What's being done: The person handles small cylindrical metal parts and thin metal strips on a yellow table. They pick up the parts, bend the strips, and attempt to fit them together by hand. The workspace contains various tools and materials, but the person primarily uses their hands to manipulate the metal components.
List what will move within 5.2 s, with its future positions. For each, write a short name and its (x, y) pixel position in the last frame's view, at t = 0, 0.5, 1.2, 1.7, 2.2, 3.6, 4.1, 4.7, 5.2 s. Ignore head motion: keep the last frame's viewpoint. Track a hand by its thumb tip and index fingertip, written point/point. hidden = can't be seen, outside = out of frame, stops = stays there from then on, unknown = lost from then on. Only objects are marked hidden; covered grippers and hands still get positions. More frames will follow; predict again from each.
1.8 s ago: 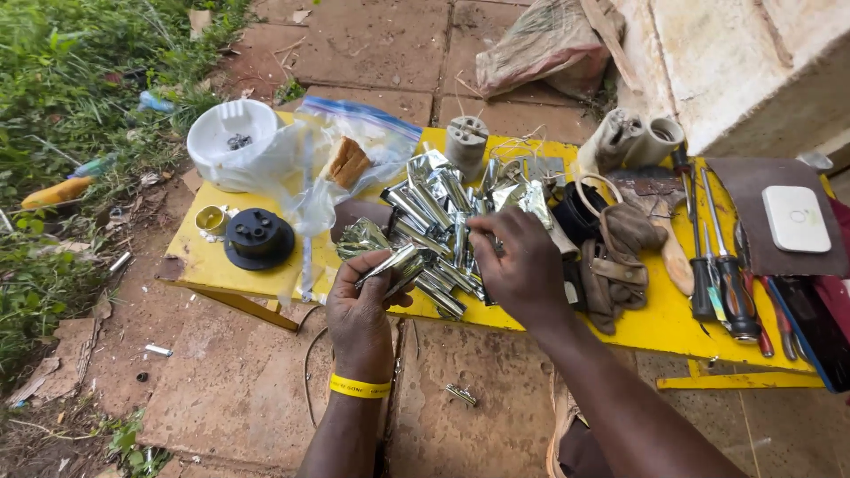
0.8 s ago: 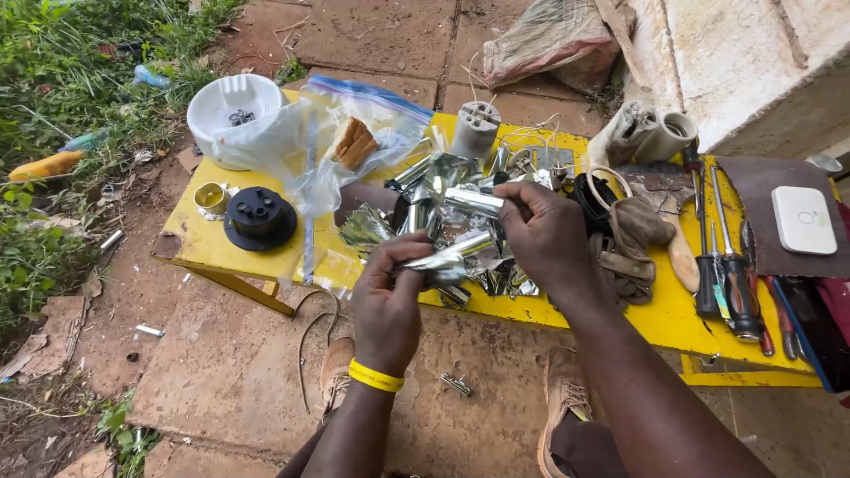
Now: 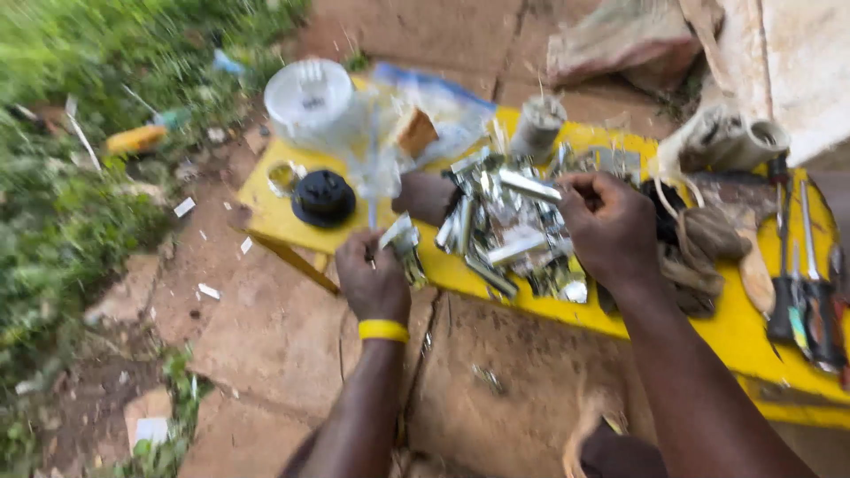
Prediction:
shiny rolled foil tube: (530, 187) (515, 230) (477, 245) (485, 243) (477, 238) (537, 233) (529, 227) (628, 238) (745, 230)
crumpled foil sheet: (402, 248) (430, 261) (446, 321) (225, 381) stops
left hand: (383, 247)/(386, 237) (421, 240)/(423, 228) (442, 249)/(459, 230) (460, 240)/(472, 228) (467, 238)/(470, 223) (495, 245)/(505, 233) (511, 239)/(523, 223) (591, 265)/(617, 219) (607, 295)/(678, 263)
right hand: (568, 195)/(559, 185) (546, 219)/(534, 213) (511, 237)/(503, 226) (507, 224)/(489, 218) (500, 232)/(500, 214) (557, 229)/(550, 217) (541, 227)/(537, 211) (644, 231)/(640, 219) (754, 225)/(748, 208)

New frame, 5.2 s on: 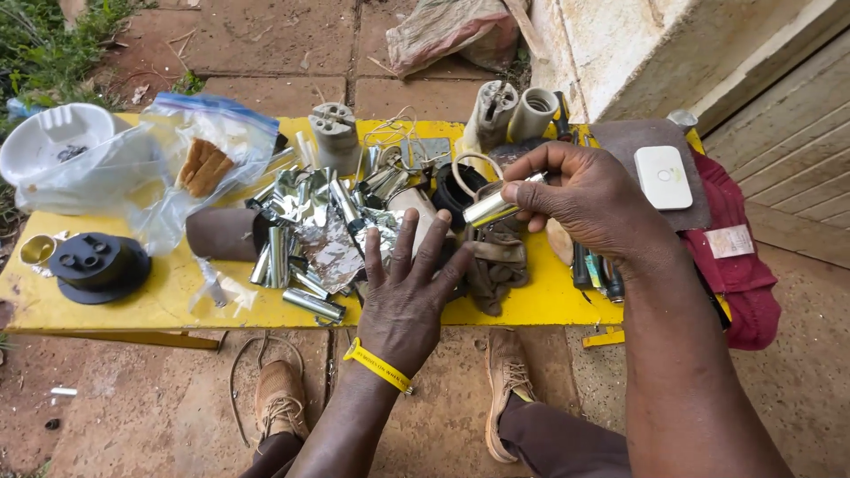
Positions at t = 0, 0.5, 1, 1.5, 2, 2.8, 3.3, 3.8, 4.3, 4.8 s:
black square plastic casing: (446, 279) (458, 280) (384, 242) (381, 242) (403, 237) (444, 274) (414, 284) stops
shiny rolled foil tube: (497, 203) (514, 191) (460, 226) (424, 221) hidden hidden hidden hidden hidden hidden
curled foil strip roll: (313, 304) (313, 304) (313, 304) (313, 304) (313, 304) (313, 304) (319, 312) (362, 295) (403, 297) (372, 302)
left hand: (426, 288)/(469, 243) (453, 302)/(449, 253) (372, 250)/(378, 232) (369, 256)/(376, 231) (382, 252)/(391, 234) (260, 277)/(272, 263) (321, 311)/(331, 304) (364, 307)/(352, 292) (399, 295)/(402, 275) (362, 288)/(367, 288)
right hand: (511, 194)/(507, 178) (528, 176)/(525, 161) (478, 215)/(475, 199) (426, 211)/(425, 194) (397, 252)/(395, 177) (435, 301)/(432, 249) (448, 287)/(461, 268) (351, 315)/(379, 275) (433, 276)/(422, 239) (392, 282)/(393, 242)

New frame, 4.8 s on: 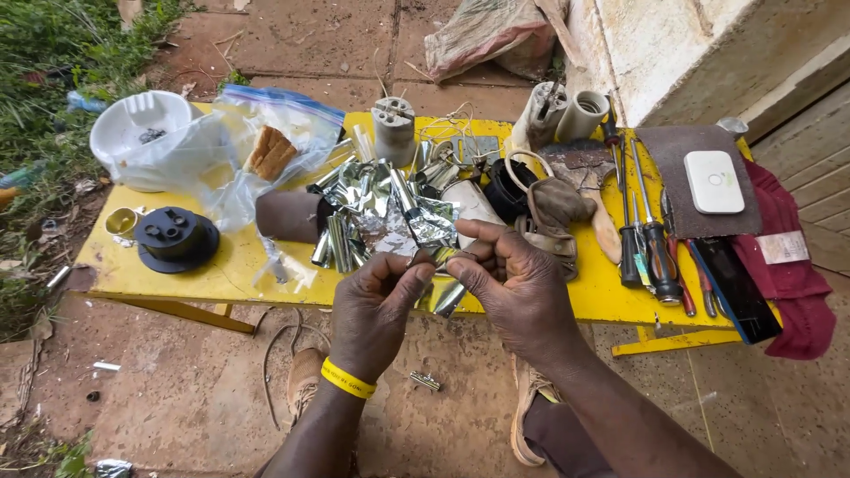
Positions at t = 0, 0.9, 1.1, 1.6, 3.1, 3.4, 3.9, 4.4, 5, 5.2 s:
curled foil strip roll: (442, 279) (388, 260) (397, 269) (400, 281) (416, 281) (418, 292) stops
left hand: (424, 269)/(427, 270) (411, 258)/(415, 265) (405, 252)/(418, 268) (413, 258)/(409, 273) (407, 271)/(400, 267) (412, 279)/(405, 274) (405, 269)/(414, 274) (409, 273)/(410, 274) (403, 269)/(409, 274) (404, 268)/(412, 273)
right hand: (456, 263)/(458, 226) (419, 283)/(426, 281) (425, 276)/(419, 281) (428, 280)/(431, 279) (435, 268)/(434, 266) (431, 270)/(422, 267) (433, 268)/(424, 259) (414, 290)/(415, 265) (422, 276)/(416, 265) (433, 269)/(422, 265)

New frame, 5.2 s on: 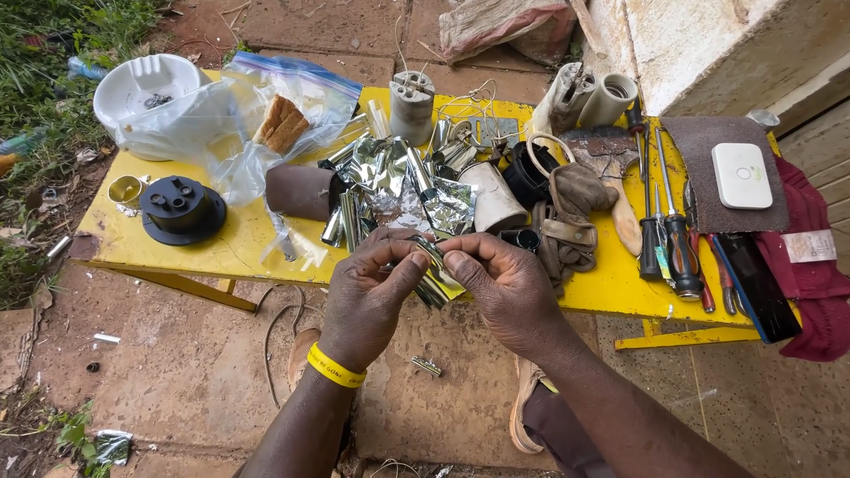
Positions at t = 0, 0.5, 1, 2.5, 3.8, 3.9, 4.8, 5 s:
curled foil strip roll: (434, 272) (434, 274) (442, 265) (380, 233) (426, 268) (420, 269) (421, 257) (424, 258)
left hand: (423, 248)/(430, 254) (432, 254)/(434, 257) (418, 254)/(421, 268) (351, 232)/(364, 233) (424, 251)/(399, 226) (422, 250)/(397, 229) (419, 243)/(383, 222) (416, 245)/(409, 237)
right hand: (453, 250)/(440, 246) (450, 255)/(441, 247) (465, 246)/(455, 248) (535, 212)/(515, 182) (465, 247)/(437, 232) (451, 253)/(423, 236) (448, 260)/(442, 252) (453, 251)/(437, 255)

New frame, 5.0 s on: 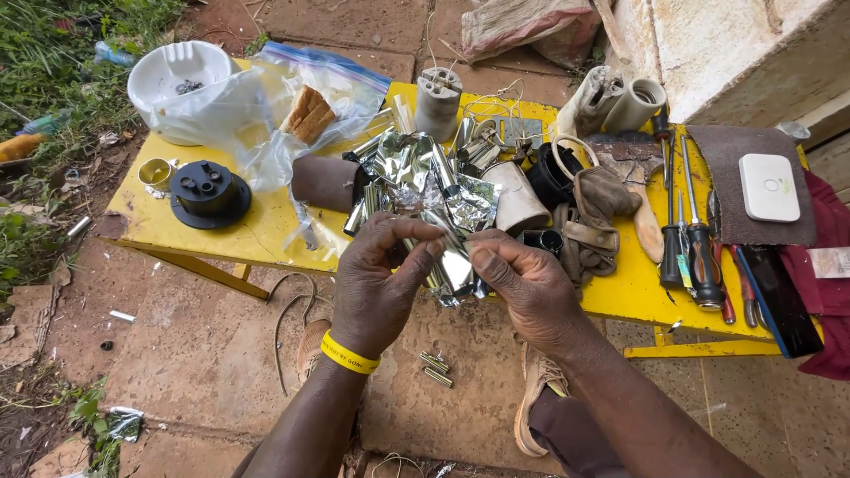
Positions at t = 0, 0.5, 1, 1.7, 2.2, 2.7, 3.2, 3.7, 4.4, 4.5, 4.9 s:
curled foil strip roll: (448, 255) (446, 233) (444, 230) (447, 236) (465, 249) (454, 248) (458, 236) (521, 218) (501, 231) (501, 231) (606, 215)
small curled foil piece: hidden hidden hidden hidden hidden hidden hidden (453, 240) (461, 228) (457, 232) (466, 226)
left hand: (441, 242)/(434, 234) (465, 269)/(449, 238) (459, 262)/(449, 248) (455, 259)/(447, 258) (463, 258)/(461, 245) (443, 245)/(441, 248) (448, 243)/(431, 212) (448, 251)/(449, 245) (453, 250)/(465, 238) (453, 252)/(464, 241) (449, 251)/(459, 243)
right hand: (476, 249)/(459, 253) (479, 243)/(465, 251) (472, 243)/(467, 242) (469, 242)/(463, 233) (482, 233)/(468, 242) (465, 248)/(470, 213) (481, 243)/(485, 224) (533, 221)/(558, 217) (487, 250)/(490, 212) (502, 239)/(500, 207) (616, 208)/(605, 197)

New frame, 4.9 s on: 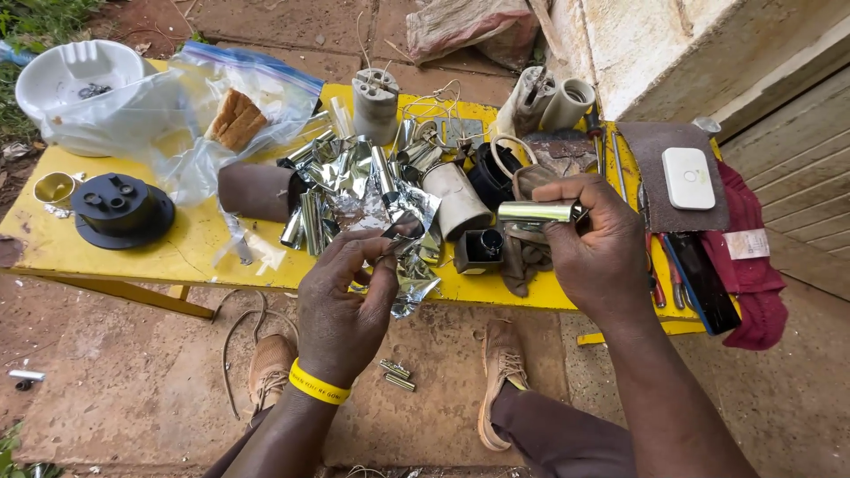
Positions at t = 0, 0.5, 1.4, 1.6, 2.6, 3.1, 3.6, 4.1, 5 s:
curled foil strip roll: (538, 212) (502, 230) (540, 255) (522, 261) (488, 243) (491, 244) (495, 243) (496, 244) (522, 256)
small curled foil piece: (402, 231) (411, 245) (496, 264) (475, 257) (446, 233) (458, 238) (468, 235) (452, 229) (459, 227)
left hand: (387, 258)/(397, 248) (401, 262)/(411, 254) (492, 289)/(499, 287) (473, 269)/(478, 265) (450, 244)/(454, 242) (454, 255)/(456, 256) (461, 250)/(460, 251) (443, 237)/(445, 236) (452, 238)/(453, 238)
right hand: (546, 205)/(535, 195) (532, 221)/(493, 223) (556, 253)/(548, 237) (531, 264)/(523, 247) (503, 252)/(491, 241) (501, 253)/(488, 243) (497, 249)/(489, 244) (505, 248)/(501, 241) (527, 260)/(512, 254)

